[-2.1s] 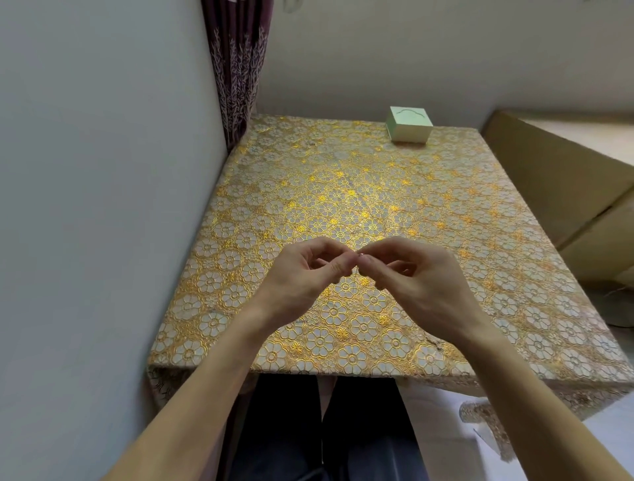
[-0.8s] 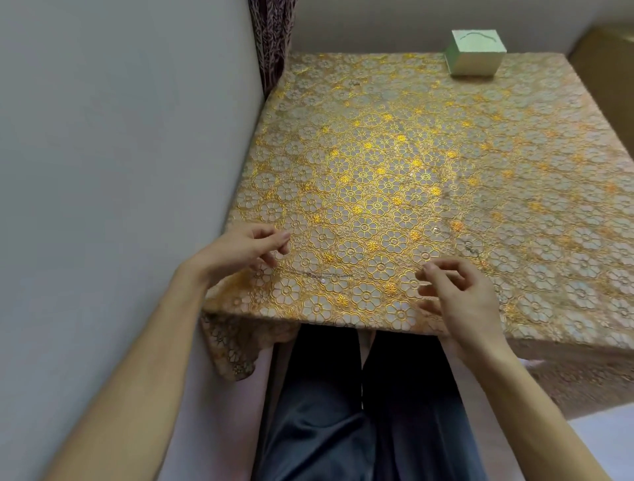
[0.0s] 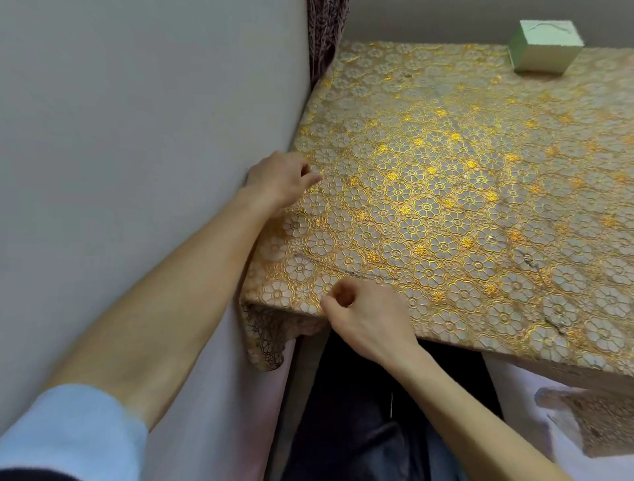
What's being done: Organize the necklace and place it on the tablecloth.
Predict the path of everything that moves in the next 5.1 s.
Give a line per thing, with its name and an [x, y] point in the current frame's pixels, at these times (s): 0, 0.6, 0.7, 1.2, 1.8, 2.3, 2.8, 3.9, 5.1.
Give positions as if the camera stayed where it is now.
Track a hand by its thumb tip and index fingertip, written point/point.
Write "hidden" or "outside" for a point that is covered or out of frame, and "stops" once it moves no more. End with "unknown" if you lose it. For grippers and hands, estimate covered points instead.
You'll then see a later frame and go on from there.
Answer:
thin silver necklace with pendant: [319, 236] [302, 229] [301, 230] hidden hidden [317, 243] stops
thin silver chain necklace: [332, 268] [332, 268] [332, 268] [332, 268] [380, 280] [475, 309] [505, 299] [517, 295] [487, 298]
left hand: [323, 172]/[305, 180] [327, 178]/[317, 168] [326, 177]/[317, 166] [314, 217]/[306, 196] [307, 268]/[292, 243] [462, 307]/[455, 289] [470, 290]/[465, 298] [455, 278]/[462, 279] [426, 280]/[436, 267]
right hand: [326, 291]/[331, 300] [296, 280]/[311, 288] [295, 280]/[311, 289] [383, 283]/[388, 266] [432, 276]/[434, 281] [468, 291]/[460, 303] [503, 274]/[479, 295] [533, 272]/[518, 278] [511, 285]/[509, 263]

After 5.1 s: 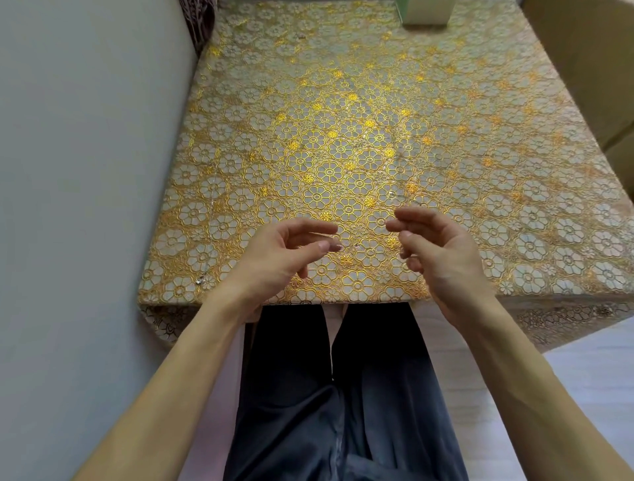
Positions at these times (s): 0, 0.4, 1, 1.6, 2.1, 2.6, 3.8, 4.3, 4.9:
thin silver chain necklace: [367, 252] [356, 232] [349, 261] [330, 260] [296, 254] [268, 262] [266, 215] [226, 213] [226, 219]
left hand: [324, 246]/[333, 231] [320, 219]/[327, 202] [317, 296]/[330, 285] [283, 300]/[293, 296] [224, 288]/[244, 271] [169, 300]/[192, 285] [227, 157]/[225, 149] [231, 144]/[227, 136] [240, 157]/[242, 152]
right hand: [402, 235]/[397, 214] [393, 224]/[393, 194] [372, 252]/[374, 237] [367, 225]/[367, 229] [353, 223]/[343, 218] [334, 240]/[327, 243] [302, 269]/[308, 279] [231, 270]/[244, 278] [215, 274]/[232, 283]

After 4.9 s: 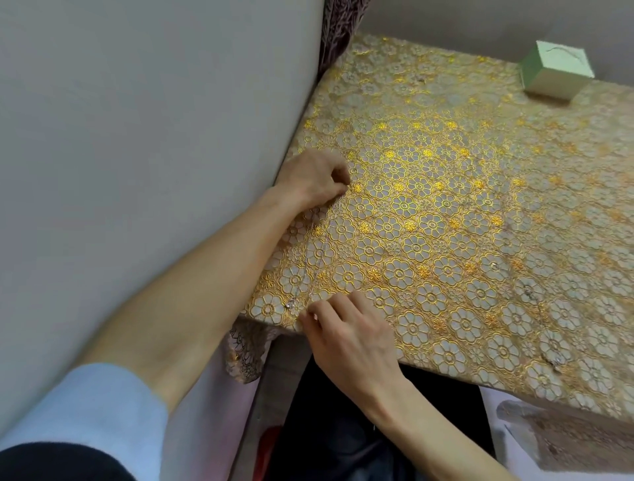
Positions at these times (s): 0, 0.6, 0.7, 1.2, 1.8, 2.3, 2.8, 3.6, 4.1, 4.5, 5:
fine tangled chain necklace: [553, 365] [553, 365] [552, 364] [550, 357] [591, 350] [595, 301] [535, 318] [462, 312] [461, 317] [458, 321] [458, 322]
left hand: [347, 187]/[350, 182] [402, 243]/[402, 228] [431, 282]/[427, 261] [464, 322]/[453, 280] [594, 353]/[583, 342] [568, 275]/[559, 286] [484, 287]/[475, 294] [456, 291]/[450, 297] [444, 304]/[438, 307] [457, 321]/[457, 305] [456, 312]/[451, 307]
right hand: [310, 304]/[321, 316] [423, 344]/[424, 331] [485, 357]/[488, 342] [548, 367]/[556, 358] [618, 343]/[594, 345] outside/[604, 281] [566, 303]/[554, 309] [475, 315]/[464, 309] [475, 323]/[466, 318] [467, 324]/[461, 318] [473, 322]/[463, 316]

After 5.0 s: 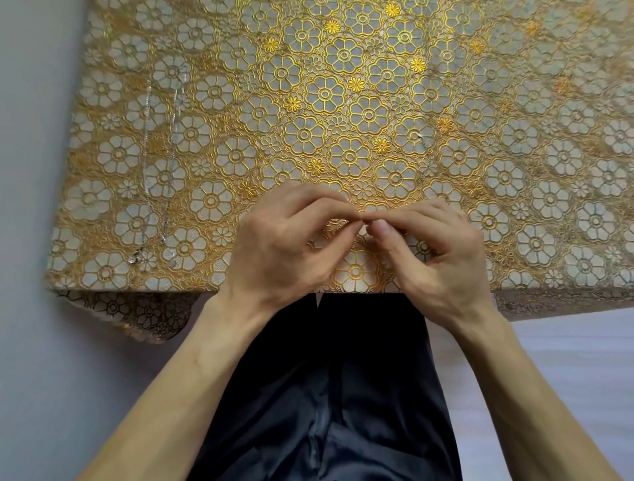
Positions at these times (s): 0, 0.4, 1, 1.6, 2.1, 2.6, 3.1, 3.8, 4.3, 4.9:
left hand: [355, 215]/[351, 209] [360, 216]/[355, 202] [355, 216]/[353, 214] [351, 221]/[350, 217] [352, 221]/[347, 222] [355, 219]/[349, 222] [354, 224]/[349, 220] [350, 227]/[345, 224] [343, 217]/[341, 217] [352, 223]/[346, 221]
right hand: [380, 222]/[370, 216] [376, 223]/[367, 217] [378, 228]/[367, 221] [370, 227]/[372, 222] [376, 222]/[379, 220] [374, 223]/[376, 220] [374, 223]/[375, 221] [365, 227]/[368, 225] [373, 223]/[375, 222] [365, 226]/[367, 223]

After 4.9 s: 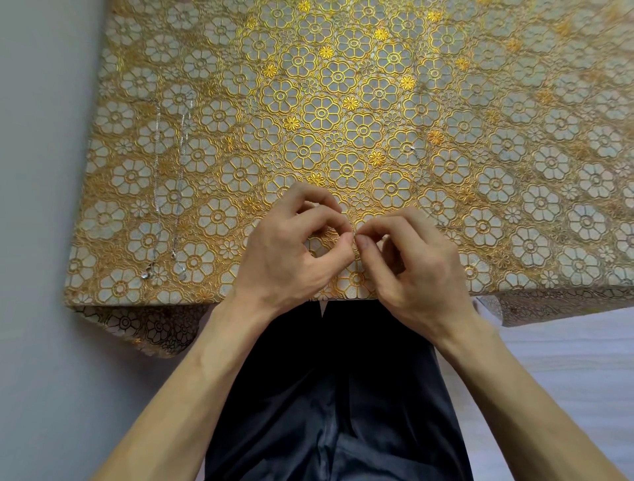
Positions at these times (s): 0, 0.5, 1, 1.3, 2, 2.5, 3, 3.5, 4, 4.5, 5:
right hand: [363, 234]/[366, 232] [365, 234]/[368, 232] [367, 234]/[370, 233] [369, 234]/[371, 232] [368, 233]/[370, 232] [364, 235]/[366, 234] [366, 236]/[369, 235] [364, 237]/[368, 231] [366, 237]/[369, 236] [363, 237]/[366, 236] [362, 242]/[365, 245]

